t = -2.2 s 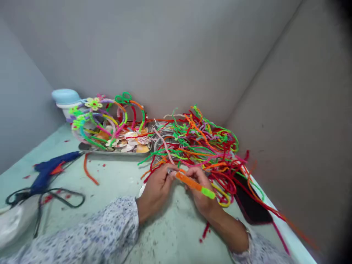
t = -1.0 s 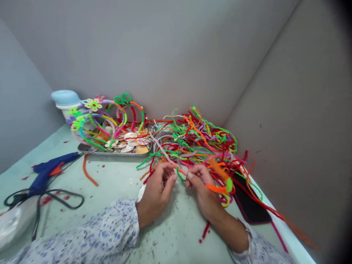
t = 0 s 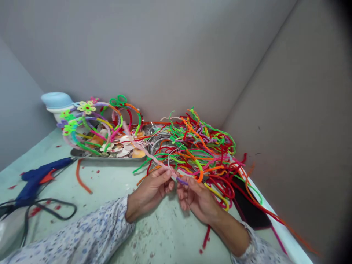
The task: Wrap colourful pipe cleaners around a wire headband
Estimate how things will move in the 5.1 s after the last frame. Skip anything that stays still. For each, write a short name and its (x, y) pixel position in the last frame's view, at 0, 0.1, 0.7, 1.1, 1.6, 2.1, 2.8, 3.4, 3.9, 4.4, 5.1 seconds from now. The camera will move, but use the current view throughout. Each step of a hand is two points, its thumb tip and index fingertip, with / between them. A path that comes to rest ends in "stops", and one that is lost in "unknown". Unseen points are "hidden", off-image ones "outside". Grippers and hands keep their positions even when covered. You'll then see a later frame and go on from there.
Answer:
wire headband wrapped in orange, green and purple: (193, 182) (189, 182) (183, 182) (182, 183) (181, 183) (183, 180) (185, 182) (188, 184) (189, 184) (189, 184) (186, 182)
pale pink pipe cleaner: (149, 155) (144, 153) (151, 147) (150, 149) (153, 148) (168, 141) (193, 143) (198, 162) (198, 157) (198, 160) (193, 156)
left hand: (172, 172)/(174, 174) (171, 171)/(172, 171) (174, 175)/(176, 177) (173, 174)/(175, 176) (175, 177)/(176, 180) (175, 178)/(177, 182) (174, 178)/(175, 183) (175, 180)/(174, 183) (173, 181)/(173, 183) (175, 176)/(174, 183) (172, 177)/(172, 184)
right hand: (189, 177)/(179, 187) (181, 188)/(175, 202) (181, 187)/(179, 185) (183, 188)/(177, 181) (180, 192)/(174, 189) (179, 193)/(173, 194) (178, 193)/(176, 196) (178, 193)/(177, 197) (178, 193)/(176, 195) (178, 190)/(177, 193) (177, 191)/(176, 192)

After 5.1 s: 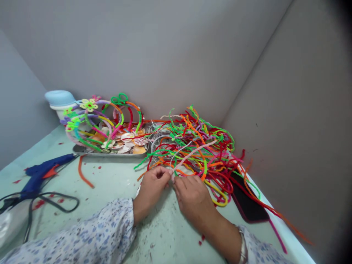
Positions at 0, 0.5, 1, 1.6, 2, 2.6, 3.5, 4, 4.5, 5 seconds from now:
wire headband wrapped in orange, green and purple: (186, 176) (187, 183) (185, 171) (188, 182) (190, 183) (184, 196) (188, 196) (199, 187) (202, 185) (200, 190)
pale pink pipe cleaner: (193, 152) (190, 145) (178, 137) (190, 141) (188, 141) (194, 152) (193, 153) (194, 146) (191, 147) (195, 145)
left hand: (172, 171)/(172, 178) (167, 167)/(168, 174) (166, 164)/(167, 169) (169, 167)/(168, 174) (171, 167)/(169, 176) (171, 167)/(169, 178) (173, 169)/(172, 176) (175, 170)/(177, 176) (176, 172)/(177, 177) (177, 172)/(175, 179)
right hand: (177, 185)/(176, 186) (172, 205)/(170, 201) (179, 178)/(178, 183) (181, 174)/(177, 172) (187, 174)/(186, 167) (194, 188)/(189, 189) (182, 175)/(179, 175) (180, 176)/(179, 178) stops

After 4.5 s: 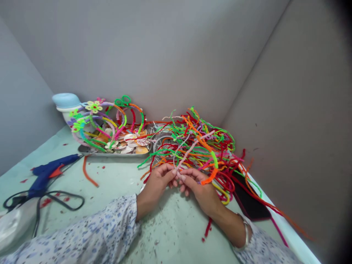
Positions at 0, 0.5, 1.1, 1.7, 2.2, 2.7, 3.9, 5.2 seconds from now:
wire headband wrapped in orange, green and purple: (203, 183) (202, 188) (200, 188) (201, 185) (202, 186) (197, 187) (202, 191) (202, 183)
pale pink pipe cleaner: (193, 147) (196, 144) (197, 149) (194, 148) (195, 155) (195, 150) (189, 151) (182, 151)
right hand: (182, 175)/(180, 176) (182, 177)/(181, 177) (185, 179)/(182, 178) (185, 179)/(183, 178) (185, 180)/(183, 179) (185, 180)/(183, 176) (185, 178)/(184, 182) (185, 177)/(187, 182)

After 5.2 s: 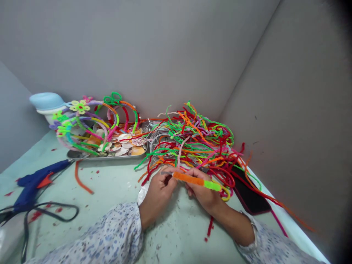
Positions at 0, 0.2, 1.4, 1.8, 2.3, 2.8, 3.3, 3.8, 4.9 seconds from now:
wire headband wrapped in orange, green and purple: (202, 183) (206, 185) (207, 201) (206, 201) (199, 208) (222, 189) (219, 176) (212, 175) (208, 192)
pale pink pipe cleaner: (180, 150) (180, 150) (177, 152) (177, 152) (177, 155) (179, 156) (167, 167) (160, 167) (157, 174)
left hand: (177, 177)/(184, 174) (178, 176)/(183, 173) (176, 175)/(182, 177) (177, 174)/(181, 175) (177, 174)/(181, 178) (179, 176)/(180, 173) (180, 173)/(182, 163) (179, 173)/(181, 168) (180, 178)/(180, 190)
right hand: (185, 177)/(187, 182) (186, 175)/(186, 181) (188, 180)/(187, 179) (188, 180)/(187, 178) (186, 182)/(183, 186) (201, 165)/(195, 173) (198, 168)/(197, 181) (189, 171)/(188, 181) (183, 176)/(183, 191)

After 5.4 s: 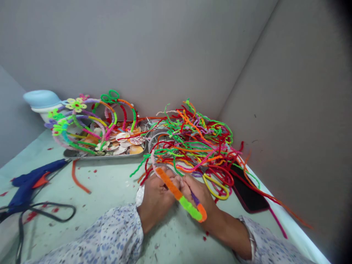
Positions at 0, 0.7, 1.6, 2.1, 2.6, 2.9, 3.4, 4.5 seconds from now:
wire headband wrapped in orange, green and purple: (198, 205) (195, 197) (221, 182) (212, 180) (210, 181) (209, 181) (205, 188) (196, 204)
pale pink pipe cleaner: (154, 165) (158, 169) (196, 131) (164, 141) (169, 138) (171, 138) (175, 141) (182, 144)
left hand: (177, 177)/(176, 187) (178, 180)/(179, 184) (166, 164)/(165, 155) (180, 171)/(183, 176) (180, 172)/(181, 175) (180, 171)/(180, 177) (179, 171)/(178, 179) (177, 174)/(176, 180)
right hand: (181, 184)/(183, 193) (181, 181)/(182, 191) (196, 166)/(193, 174) (186, 173)/(184, 186) (184, 175)/(182, 186) (184, 175)/(181, 187) (181, 176)/(180, 188) (180, 183)/(179, 190)

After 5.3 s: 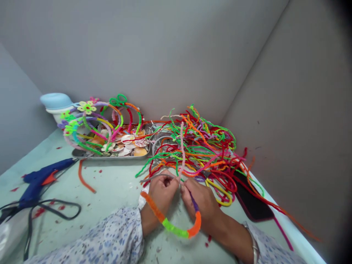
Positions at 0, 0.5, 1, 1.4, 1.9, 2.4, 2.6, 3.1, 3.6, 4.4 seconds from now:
wire headband wrapped in orange, green and purple: (197, 211) (197, 214) (207, 194) (212, 195) (206, 197) (208, 208) (211, 207) (216, 194) (213, 193) (203, 194)
pale pink pipe cleaner: (183, 149) (179, 153) (185, 149) (179, 149) (173, 151) (158, 162) (164, 154) (159, 159) (153, 164) (152, 168)
left hand: (179, 178)/(178, 187) (176, 180)/(176, 187) (178, 178)/(178, 175) (180, 177)/(184, 176) (178, 178)/(185, 179) (179, 177)/(184, 178) (179, 180)/(181, 174) (187, 180)/(187, 169) (186, 178)/(185, 181) (181, 177)/(183, 183)
right hand: (184, 189)/(183, 195) (184, 190)/(184, 197) (187, 181)/(186, 191) (185, 181)/(185, 194) (187, 183)/(186, 193) (187, 185)/(183, 191) (188, 184)/(186, 192) (190, 178)/(187, 191) (188, 178)/(185, 190) (186, 180)/(184, 192)

